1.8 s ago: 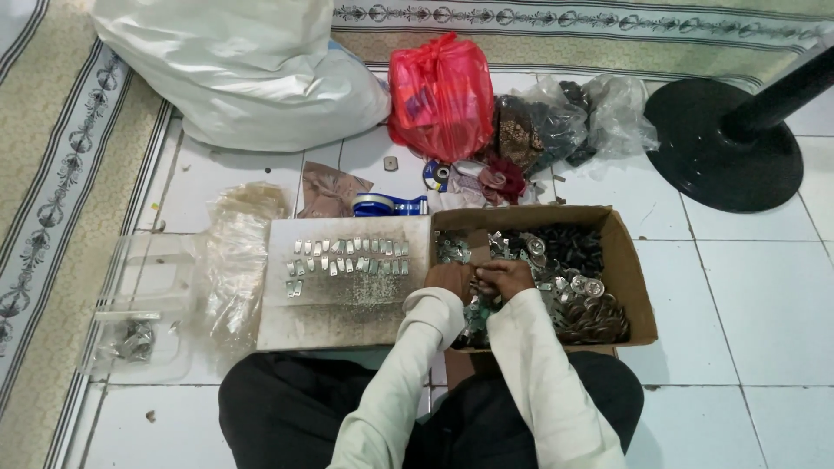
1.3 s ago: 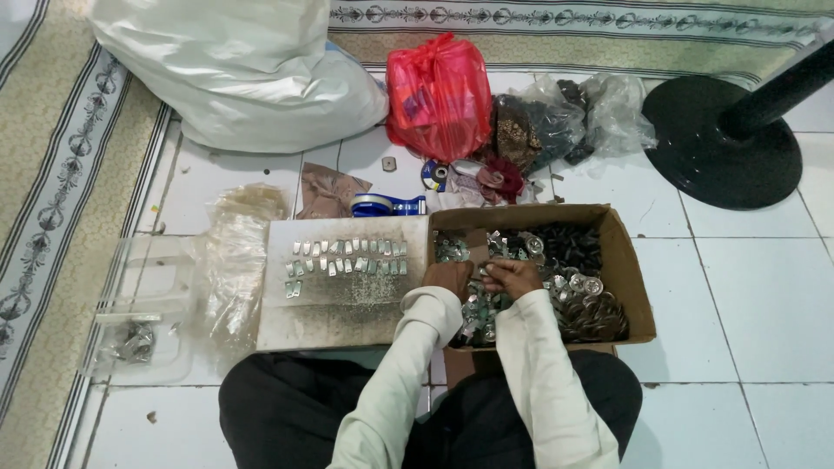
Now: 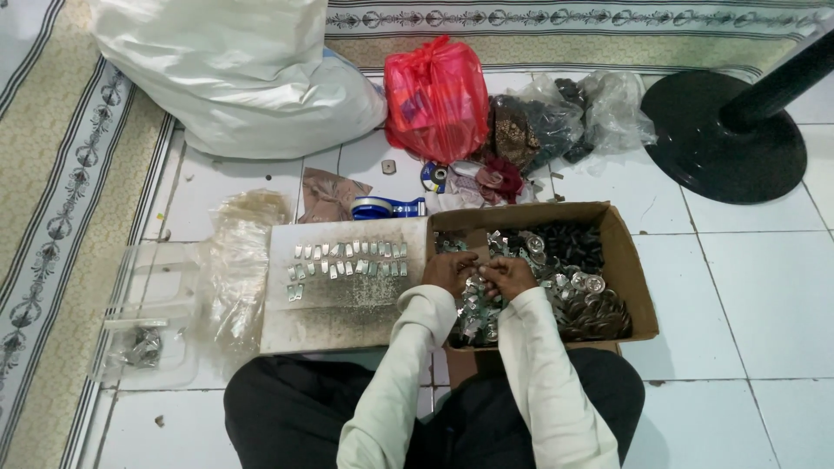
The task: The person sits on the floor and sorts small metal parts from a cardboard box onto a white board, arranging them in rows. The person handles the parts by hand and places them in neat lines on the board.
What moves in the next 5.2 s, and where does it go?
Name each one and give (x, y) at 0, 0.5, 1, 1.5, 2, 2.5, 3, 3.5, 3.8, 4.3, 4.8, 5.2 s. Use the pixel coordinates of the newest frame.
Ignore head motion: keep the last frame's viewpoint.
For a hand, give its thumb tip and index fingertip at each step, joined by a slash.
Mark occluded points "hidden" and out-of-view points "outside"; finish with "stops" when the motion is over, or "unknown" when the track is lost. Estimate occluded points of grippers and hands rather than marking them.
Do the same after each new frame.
small silver metal clip: hidden hidden (464, 256) (458, 254) (460, 254) (463, 254) (393, 280) (309, 295) stops
small silver metal clip: hidden hidden (476, 256) (475, 253) (487, 252) (473, 253) (428, 271) (320, 288) stops
left hand: (471, 270)/(477, 257) (472, 269)/(478, 259) (467, 254)/(469, 243) (461, 253)/(460, 243) (460, 253)/(460, 243) (469, 252)/(463, 245) (397, 281)/(395, 273) (309, 295)/(308, 292) (312, 293)/(309, 289) (316, 293)/(312, 287) (468, 286)/(467, 286) (462, 286)/(460, 292)
right hand: (480, 271)/(484, 269) (477, 272)/(482, 269) (474, 257)/(476, 253) (473, 259)/(475, 248) (486, 258)/(484, 248) (472, 251)/(472, 247) (428, 269)/(429, 256) (320, 288)/(315, 281) (315, 287)/(312, 281) (378, 269)/(376, 261) (486, 291)/(473, 266) (480, 265)/(477, 268)

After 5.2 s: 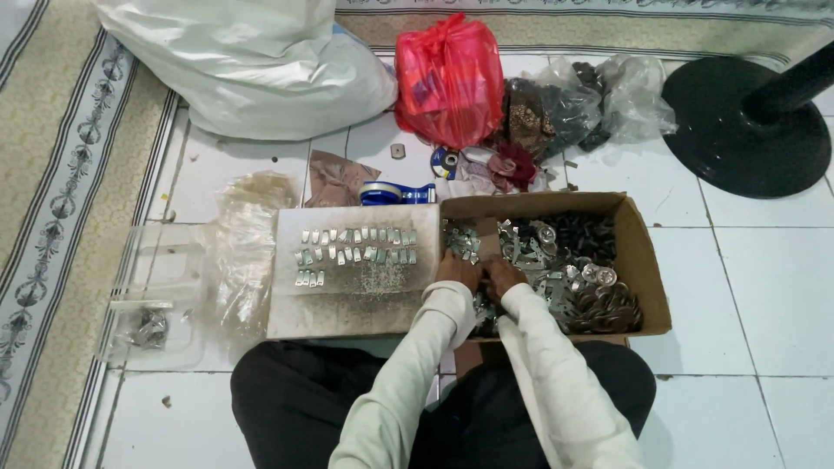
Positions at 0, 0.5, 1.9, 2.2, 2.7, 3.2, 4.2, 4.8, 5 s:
small silver metal clip: hidden hidden (474, 245) (471, 245) (376, 275) (330, 274) hidden (328, 276) (328, 276)
small silver metal clip: hidden hidden (495, 247) (487, 249) (392, 273) (341, 272) hidden (337, 275) (337, 275)
left hand: (469, 275)/(467, 281) (472, 275)/(476, 275) (477, 245)/(475, 233) (476, 244)/(474, 231) (380, 273)/(379, 265) (334, 269)/(336, 263) (342, 278)/(342, 273) (469, 278)/(466, 284) (467, 278)/(463, 282)
right hand: (488, 255)/(485, 257) (491, 256)/(494, 250) (492, 245)/(494, 238) (485, 247)/(489, 242) (392, 272)/(397, 269) (340, 273)/(345, 269) (384, 262)/(387, 255) (482, 272)/(474, 262) (479, 267)/(471, 262)

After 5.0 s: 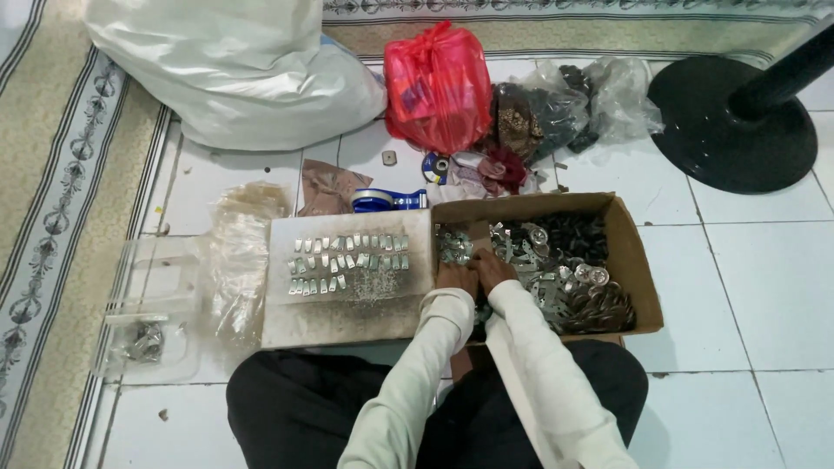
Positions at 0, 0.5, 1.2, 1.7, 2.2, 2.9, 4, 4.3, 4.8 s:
small silver metal clip: hidden hidden (476, 254) (478, 255) (478, 255) (462, 258) (344, 280) (347, 282) hidden
small silver metal clip: hidden hidden (486, 257) (490, 255) (486, 258) (474, 258) (373, 276) (374, 284) (373, 276)
left hand: (465, 283)/(461, 288) (468, 276)/(465, 286) (476, 250)/(478, 248) (475, 253)/(476, 251) (476, 251)/(478, 251) (464, 253)/(466, 253) (352, 284)/(349, 280) (357, 281)/(355, 278) (371, 292)/(366, 279)
right hand: (476, 272)/(468, 267) (480, 260)/(477, 255) (476, 258)/(480, 256) (484, 260)/(491, 252) (481, 258)/(489, 253) (471, 258)/(474, 253) (374, 280)/(379, 274) (377, 284)/(381, 280) (378, 283)/(378, 274)

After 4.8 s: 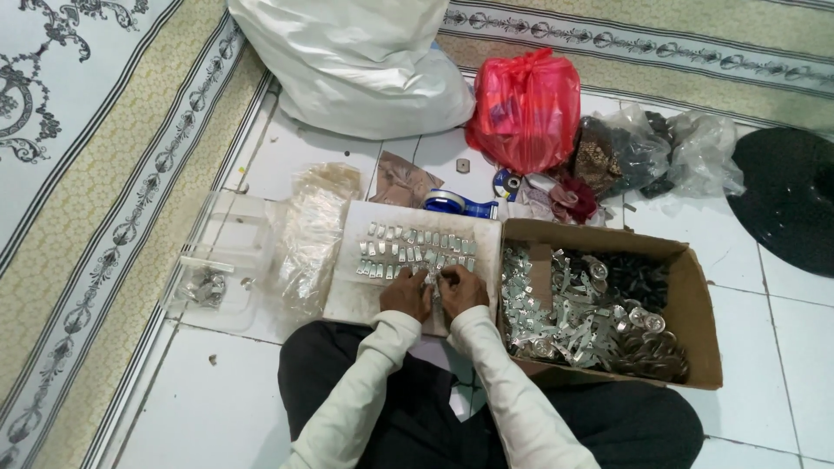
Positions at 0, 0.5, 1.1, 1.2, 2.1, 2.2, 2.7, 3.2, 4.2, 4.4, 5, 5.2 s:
left hand: (430, 288)/(427, 275) (424, 287)/(426, 272) (442, 291)/(446, 278) (476, 297)/(481, 288) (516, 292)/(515, 292) (517, 290)/(523, 280) (537, 270)/(535, 269) (533, 266)/(533, 266) (538, 272)/(534, 267) (530, 267)/(531, 263) stops
right hand: (440, 281)/(441, 272) (433, 275)/(436, 270) (490, 280)/(491, 274) (514, 276)/(517, 269) (533, 294)/(533, 289) (540, 292)/(538, 285) (535, 281)/(538, 277) (533, 283)/(536, 279) (541, 294)/(539, 279) (536, 291)/(537, 282) (532, 284)/(529, 282) (527, 287)/(525, 279)

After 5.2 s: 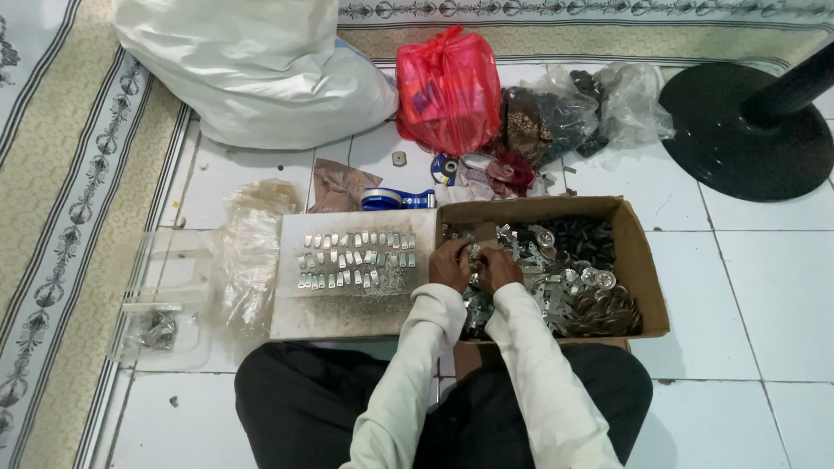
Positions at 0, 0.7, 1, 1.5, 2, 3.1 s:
small silver metal clip: (470, 250) (470, 247) (470, 247) (423, 265) (393, 283) (388, 289)
small silver metal clip: hidden (481, 256) (481, 256) (459, 250) (400, 273) (406, 275)
left hand: (470, 245)/(471, 241) (468, 244)/(468, 239) (467, 243)/(467, 238) (429, 270)/(426, 265) (398, 284)/(393, 281) (391, 286)/(387, 284)
right hand: (481, 266)/(478, 259) (477, 258)/(481, 254) (478, 259)/(480, 257) (458, 248)/(460, 246) (400, 273)/(403, 270) (406, 281)/(409, 268)

